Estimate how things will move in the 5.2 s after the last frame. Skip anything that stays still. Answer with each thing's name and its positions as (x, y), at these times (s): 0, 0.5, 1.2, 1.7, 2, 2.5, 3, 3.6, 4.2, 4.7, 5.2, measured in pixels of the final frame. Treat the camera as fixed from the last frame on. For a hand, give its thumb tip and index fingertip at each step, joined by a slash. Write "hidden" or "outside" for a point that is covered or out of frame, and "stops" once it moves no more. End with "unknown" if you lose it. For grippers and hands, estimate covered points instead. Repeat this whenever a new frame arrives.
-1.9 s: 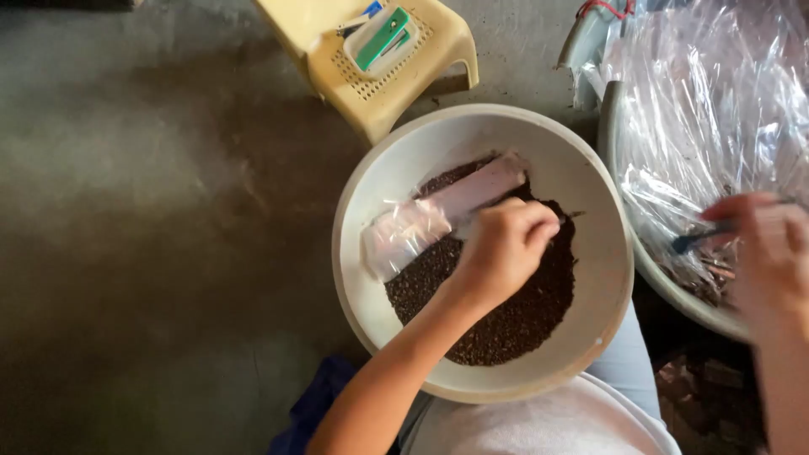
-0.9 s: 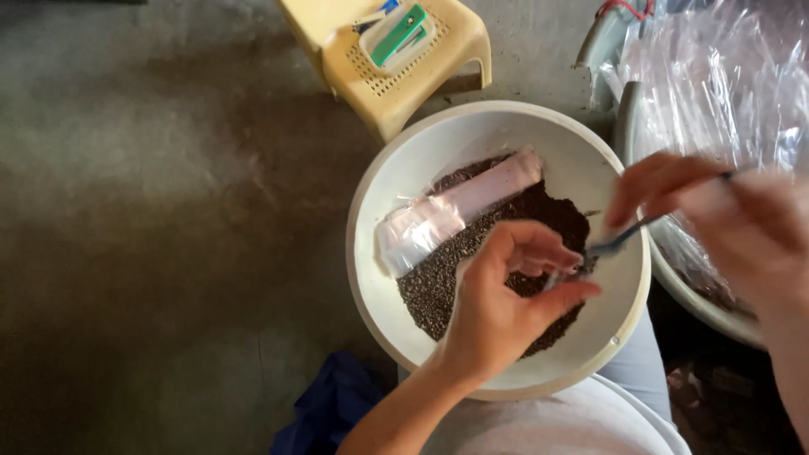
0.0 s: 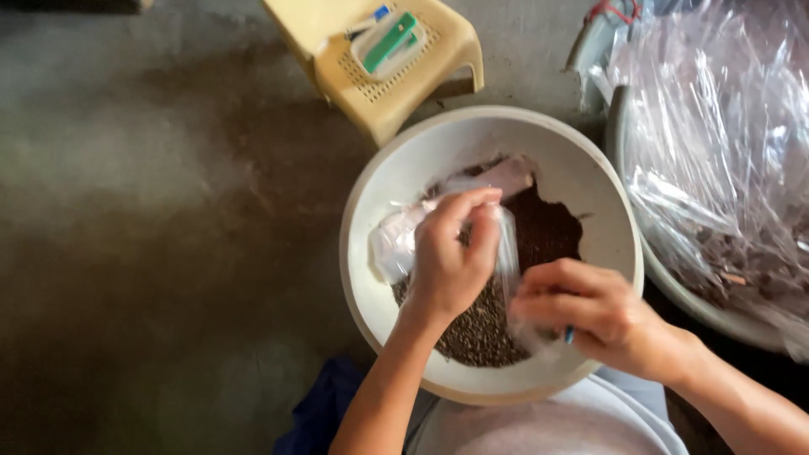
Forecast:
small blue measuring spoon: (570, 332) (562, 259) hidden hidden hidden (573, 253) (531, 248) hidden hidden (588, 208) (605, 222)
stack of empty clear plastic bags: (423, 221) (423, 221) (423, 221) (461, 219) (463, 221) (425, 247) stops
narrow clear plastic bag: (508, 259) (526, 247) (562, 196) hidden hidden hidden hidden hidden hidden hidden hidden
narrow clear plastic bag: hidden hidden hidden hidden hidden (553, 221) (477, 323) (520, 242) (542, 226) (538, 220) (550, 261)
left hand: (488, 211)/(500, 194) (515, 229)/(520, 226) (447, 128)/(443, 120) (523, 198)/(515, 176) (539, 223)/(549, 211) (545, 220)/(550, 210) (516, 342)/(464, 319) (560, 254)/(539, 225) (484, 196)/(493, 190) (513, 220)/(542, 229) (550, 266)/(553, 224)
right hand: (572, 308)/(518, 309) (521, 280)/(524, 270) (620, 244)/(606, 238) (658, 219)/(654, 197) (670, 183)/(693, 151) (576, 250)/(559, 201) (521, 280)/(540, 286) (596, 223)/(599, 209) (649, 257)/(589, 250) (544, 208)/(555, 201) (563, 227)/(557, 188)

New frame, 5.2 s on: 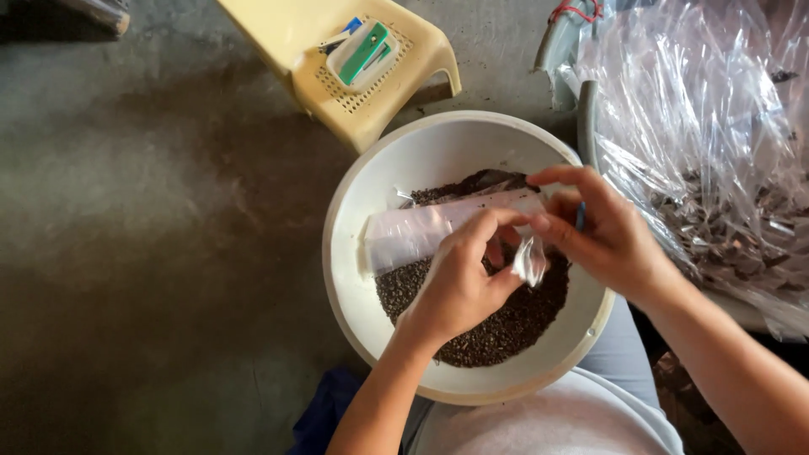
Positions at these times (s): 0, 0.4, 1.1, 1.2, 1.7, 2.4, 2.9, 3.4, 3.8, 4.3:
small blue measuring spoon: (580, 215) (701, 192) (471, 285) (477, 282) (511, 265) (564, 238) (569, 243) (574, 249) (562, 231) (550, 213)
narrow clear plastic bag: (531, 257) (649, 126) hidden hidden hidden hidden hidden hidden hidden hidden
narrow clear plastic bag: hidden hidden (471, 271) (457, 241) (492, 227) (509, 307) (470, 271) (517, 235) (514, 236) (506, 215)
left hand: (531, 262)/(530, 220) (521, 170)/(519, 168) (508, 276)/(492, 268) (464, 255)/(469, 239) (490, 231)/(496, 212) (534, 319)/(509, 306) (521, 282)/(466, 260) (549, 243)/(504, 185) (471, 191)/(478, 184) (486, 201)/(501, 196)
right hand: (540, 222)/(532, 185) (679, 183)/(674, 182) (505, 267)/(487, 263) (500, 245)/(508, 258) (497, 244)/(483, 222) (568, 195)/(559, 224) (506, 252)/(471, 252) (525, 284)/(510, 233) (602, 269)/(561, 280) (525, 213)/(521, 210)

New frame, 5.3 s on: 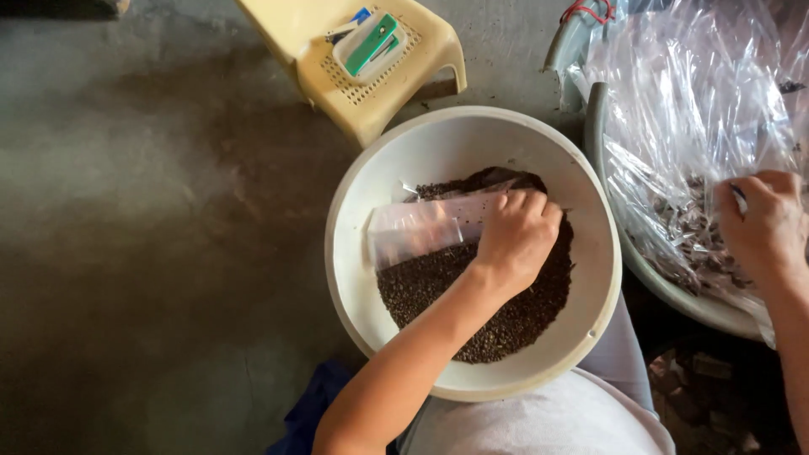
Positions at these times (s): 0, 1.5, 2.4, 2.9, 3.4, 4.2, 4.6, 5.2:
small blue measuring spoon: (738, 196) hidden (555, 206) (602, 233) (772, 205) (513, 236) (626, 207) (603, 202)
narrow clear plastic bag: hidden (516, 237) (521, 222) (531, 200) (767, 143) hidden hidden hidden
narrow clear plastic bag: hidden hidden hidden hidden hidden (433, 311) (497, 279) (507, 224)
left hand: (533, 232)/(548, 212) (552, 240)/(520, 202) (498, 202)/(513, 195) (524, 195)/(527, 190) (528, 227)/(542, 220) (509, 326)/(442, 299) (557, 292)/(522, 242) (458, 182)/(463, 178)
right hand: (718, 191)/(726, 191) (546, 259)/(542, 232) (525, 212)/(527, 213) (555, 237)/(544, 225) (753, 192)/(753, 183) (515, 256)/(523, 266) (654, 208)/(610, 223) (672, 275)/(593, 263)

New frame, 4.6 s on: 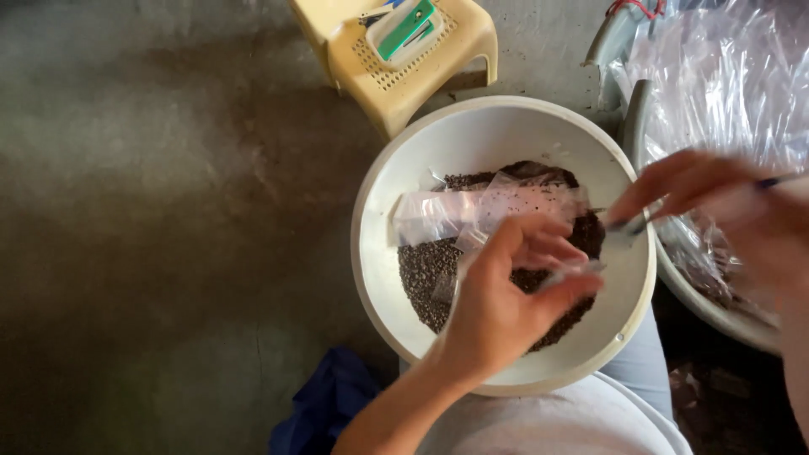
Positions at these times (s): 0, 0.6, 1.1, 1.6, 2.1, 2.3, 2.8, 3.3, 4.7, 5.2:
small blue measuring spoon: (683, 206) (652, 201) (634, 198) (621, 241) (652, 272) (791, 219) (601, 220) (556, 230) hidden (645, 227)
narrow clear plastic bag: (537, 272) (549, 217) (584, 220) (581, 232) (559, 185) (759, 159) hidden hidden hidden hidden
narrow clear plastic bag: hidden hidden hidden hidden hidden hidden hidden (512, 279) (609, 198) (584, 230)
left hand: (600, 290)/(569, 236) (499, 171)/(503, 168) (572, 208)/(582, 203) (564, 240)/(589, 214) (487, 107)/(500, 120) (566, 192)/(571, 213) (584, 221)/(598, 206) (536, 294)/(495, 282) (558, 238)/(587, 230) (561, 227)/(562, 224)
right hand: (714, 209)/(663, 222) (731, 280)/(641, 262) (592, 200)/(599, 204) (597, 251)/(588, 273) (629, 261)/(621, 258) (763, 204)/(761, 213) (570, 241)/(553, 212) (549, 221)/(541, 248) (614, 205)/(588, 177) (614, 240)/(618, 267)

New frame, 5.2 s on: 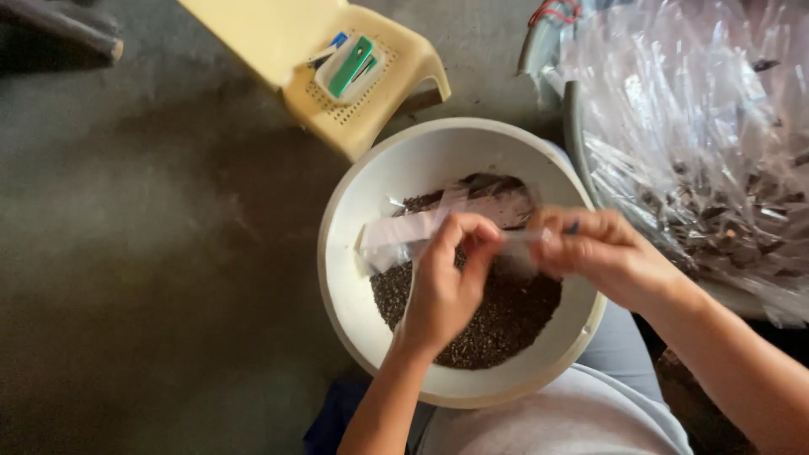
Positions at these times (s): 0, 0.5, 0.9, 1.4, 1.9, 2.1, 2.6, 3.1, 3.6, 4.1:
small blue measuring spoon: (571, 229) (532, 234) (509, 238) (487, 241) (540, 243) (547, 260) (563, 299) (538, 219) hidden hidden
narrow clear plastic bag: (518, 240) (530, 162) hidden hidden hidden hidden hidden hidden hidden hidden
narrow clear plastic bag: hidden hidden hidden (460, 345) (495, 301) (483, 258) (476, 233) (498, 234) (508, 234) (672, 132)
left hand: (496, 241)/(496, 238) (432, 124)/(429, 109) (523, 213)/(525, 206) (466, 381)/(402, 371) (529, 306)/(493, 271) (521, 255)/(487, 227) (431, 195)/(443, 196) (479, 219)/(489, 211) (500, 208)/(505, 208) (514, 239)/(527, 210)
right hand: (546, 245)/(557, 270) (613, 208)/(608, 215) (764, 154)/(715, 169) (468, 240)/(481, 262) (538, 236)/(537, 256) (619, 171)/(573, 182) (531, 296)/(507, 285) (496, 224)/(499, 221) (519, 249)/(511, 242) (724, 179)/(726, 167)

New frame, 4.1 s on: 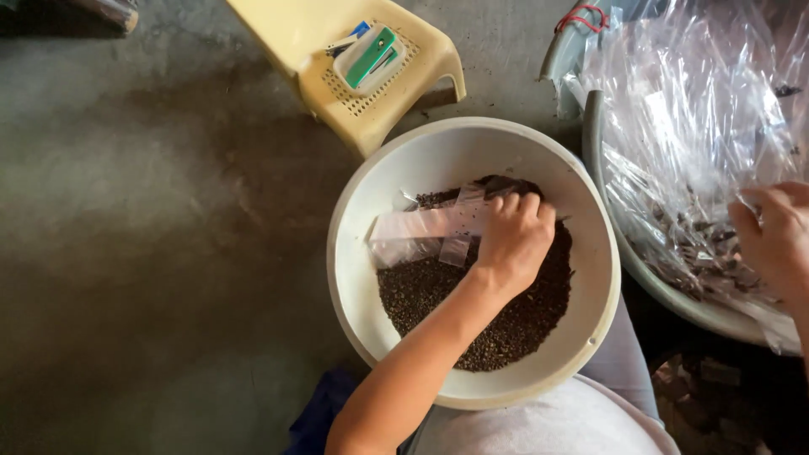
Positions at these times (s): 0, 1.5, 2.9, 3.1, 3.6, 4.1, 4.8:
narrow clear plastic bag: hidden (519, 256) (520, 209) (557, 167) hidden hidden hidden
narrow clear plastic bag: hidden hidden hidden hidden (544, 205) (447, 303) (498, 246)
left hand: (526, 246)/(541, 217) (565, 265)/(532, 192) (499, 174)/(510, 179) (478, 119)/(480, 110) (545, 211)/(543, 212) (488, 316)/(414, 303) (544, 231)/(526, 210)
right hand: (738, 202)/(740, 191) (539, 266)/(516, 265) (544, 252)/(537, 246) (628, 226)/(620, 232) (689, 189)/(667, 211) (510, 248)/(512, 255) (515, 266)/(492, 228)

